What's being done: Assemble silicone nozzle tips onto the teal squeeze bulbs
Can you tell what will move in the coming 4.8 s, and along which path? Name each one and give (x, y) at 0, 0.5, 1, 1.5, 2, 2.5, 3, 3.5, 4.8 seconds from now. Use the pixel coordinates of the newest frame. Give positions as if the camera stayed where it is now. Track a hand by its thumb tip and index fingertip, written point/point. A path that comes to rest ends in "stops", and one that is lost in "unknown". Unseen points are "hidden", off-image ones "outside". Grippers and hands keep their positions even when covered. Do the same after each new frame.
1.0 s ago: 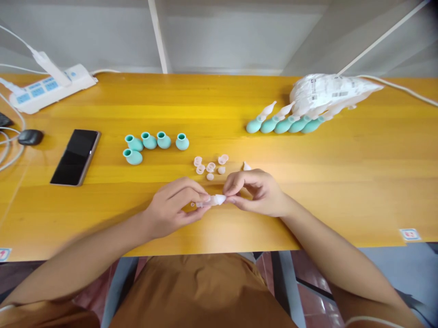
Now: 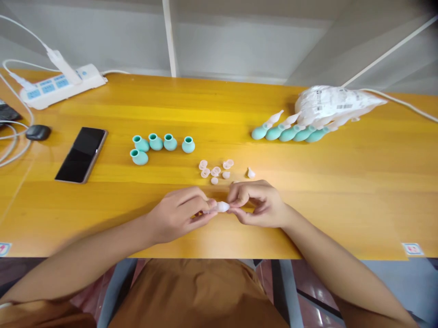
white silicone nozzle tip: (223, 207) (223, 208) (222, 207) (223, 204) (222, 205) (226, 201) (241, 179) (238, 181) (234, 192)
clear plastic connector tube: (214, 208) (214, 208) (213, 207) (211, 205) (214, 206) (218, 202) (232, 182) (226, 183) (223, 192)
teal squeeze bulb: (140, 158) (140, 158) (140, 158) (140, 158) (140, 158) (140, 158) (140, 158) (140, 158) (202, 190)
left hand: (215, 210)/(210, 214) (215, 212)/(211, 213) (214, 212)/(210, 211) (213, 208)/(217, 206) (213, 209)/(220, 208) (214, 211)/(221, 207) (166, 151)/(172, 151) (143, 162)/(128, 149) (204, 196)/(206, 187)
right hand: (228, 212)/(241, 213) (228, 212)/(239, 214) (229, 212)/(239, 214) (225, 213)/(220, 200) (223, 215)/(215, 197) (223, 209)/(215, 197) (235, 183)/(233, 179) (233, 184)/(231, 180) (231, 194)/(228, 195)

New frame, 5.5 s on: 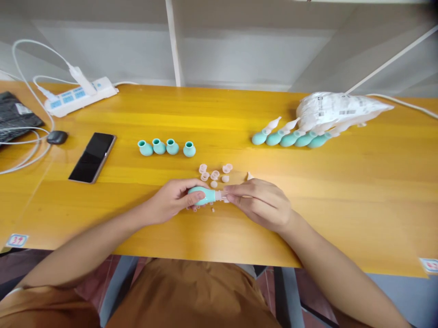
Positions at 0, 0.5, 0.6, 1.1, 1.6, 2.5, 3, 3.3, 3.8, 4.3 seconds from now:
left hand: (209, 194)/(209, 197) (211, 200)/(214, 190) (211, 202)/(213, 189) (211, 203)/(212, 189) (209, 204)/(212, 190) (204, 207)/(219, 201) (206, 203)/(216, 191) (208, 206)/(216, 190) (210, 205)/(213, 190) (213, 202)/(213, 191)
right hand: (231, 199)/(223, 203) (230, 198)/(227, 201) (229, 198)/(227, 200) (228, 199)/(226, 198) (225, 200)/(223, 197) (223, 209)/(224, 202) (224, 200)/(226, 198) (225, 192)/(228, 197) (224, 204)/(225, 200) (225, 204)/(219, 200)

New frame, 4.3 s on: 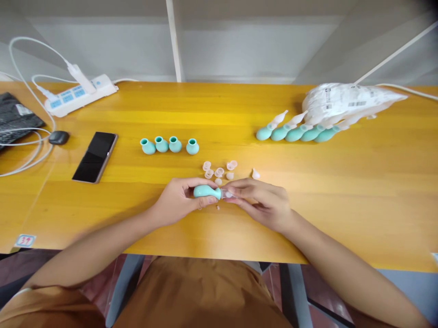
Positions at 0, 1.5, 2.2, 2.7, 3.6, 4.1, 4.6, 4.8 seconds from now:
white silicone nozzle tip: hidden (244, 195) (292, 174) (378, 132) (369, 130) (360, 133) stops
clear plastic connector tube: (227, 194) (231, 198) (273, 179) (360, 139) (353, 136) (347, 138) stops
teal squeeze bulb: (207, 191) (210, 203) (245, 184) (337, 147) (331, 143) (327, 145) stops
left hand: (218, 200)/(218, 189) (220, 211)/(223, 195) (222, 228)/(221, 201) (216, 221)/(223, 207) (214, 216)/(222, 208) (214, 215)/(222, 208) (198, 184)/(206, 186) (191, 175)/(198, 175)
right hand: (231, 202)/(225, 198) (229, 208)/(231, 197) (254, 184)/(259, 160) (346, 142)/(351, 134) (326, 147)/(333, 152) (318, 149)/(329, 152) (423, 117)/outside (285, 146)/(282, 147)

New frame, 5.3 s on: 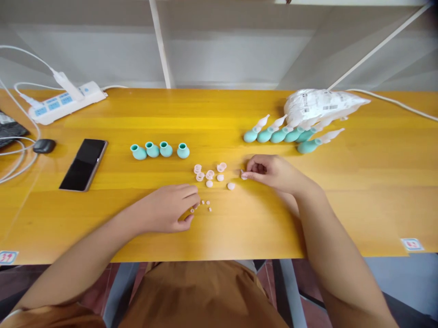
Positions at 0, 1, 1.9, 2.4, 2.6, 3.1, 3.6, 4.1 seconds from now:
white silicone nozzle tip: (244, 174) (236, 172) (192, 196) (193, 199) (194, 198) (196, 196) (198, 194) (198, 191)
left hand: (188, 211)/(192, 211) (190, 187)/(196, 190) (200, 199)/(203, 197) (202, 202)/(201, 199) (202, 202)/(203, 198) (201, 198)/(204, 195) (202, 196)/(203, 194) (196, 197)/(203, 192)
right hand: (242, 174)/(250, 176) (234, 177)/(241, 170) (204, 195)/(203, 194) (204, 198)/(204, 198) (205, 198)/(204, 197) (205, 197)/(205, 196) (207, 195)/(206, 194) (208, 192)/(205, 191)

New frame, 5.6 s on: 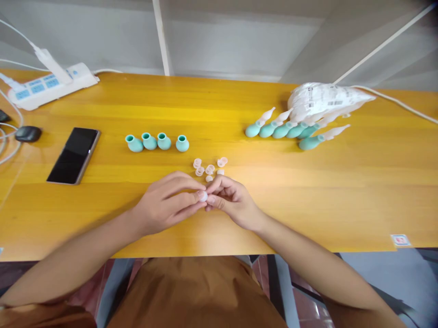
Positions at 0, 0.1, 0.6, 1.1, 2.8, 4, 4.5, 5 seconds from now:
white silicone nozzle tip: (203, 196) (204, 195) (212, 189) (191, 181) hidden hidden hidden hidden
clear plastic connector tube: (222, 162) (222, 162) (222, 162) (222, 162) (231, 162) (210, 188) stops
left hand: (203, 203)/(208, 202) (204, 203)/(206, 200) (205, 200)/(207, 185) (191, 182)/(194, 182) unknown
right hand: (206, 199)/(208, 197) (207, 200)/(208, 194) (209, 193)/(205, 185) (218, 181)/(209, 178) (233, 166)/(232, 161) (208, 195)/(209, 185) stops

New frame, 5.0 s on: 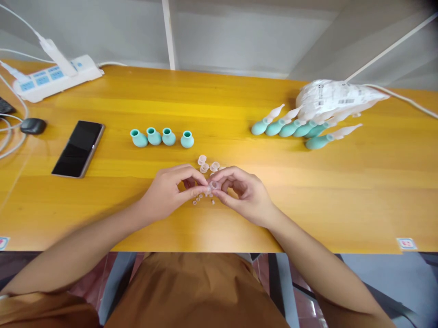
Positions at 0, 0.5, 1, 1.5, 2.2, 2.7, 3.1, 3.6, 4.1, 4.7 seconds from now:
white silicone nozzle tip: hidden hidden hidden (190, 173) (201, 184) (203, 181) (203, 185) (205, 186) (205, 187) (198, 192)
clear plastic connector tube: (214, 186) (214, 187) (212, 188) (242, 157) (234, 170) (222, 182) (219, 186) (214, 187) (217, 189) (213, 191)
left hand: (210, 188)/(207, 189) (210, 191)/(207, 191) (206, 184)/(205, 187) (189, 174)/(190, 166) (203, 187)/(201, 185) (206, 188)/(203, 180) (209, 192)/(204, 184) (208, 191)/(199, 190) (209, 193)/(199, 195) (161, 140)/(165, 142)
right hand: (211, 192)/(212, 184) (212, 194)/(214, 184) (216, 193)/(217, 180) (245, 157)/(247, 150) (235, 176)/(234, 164) (222, 189)/(225, 179) (217, 193)/(220, 187) (217, 196)/(215, 191) (213, 197)/(216, 190) (209, 198)/(213, 189)

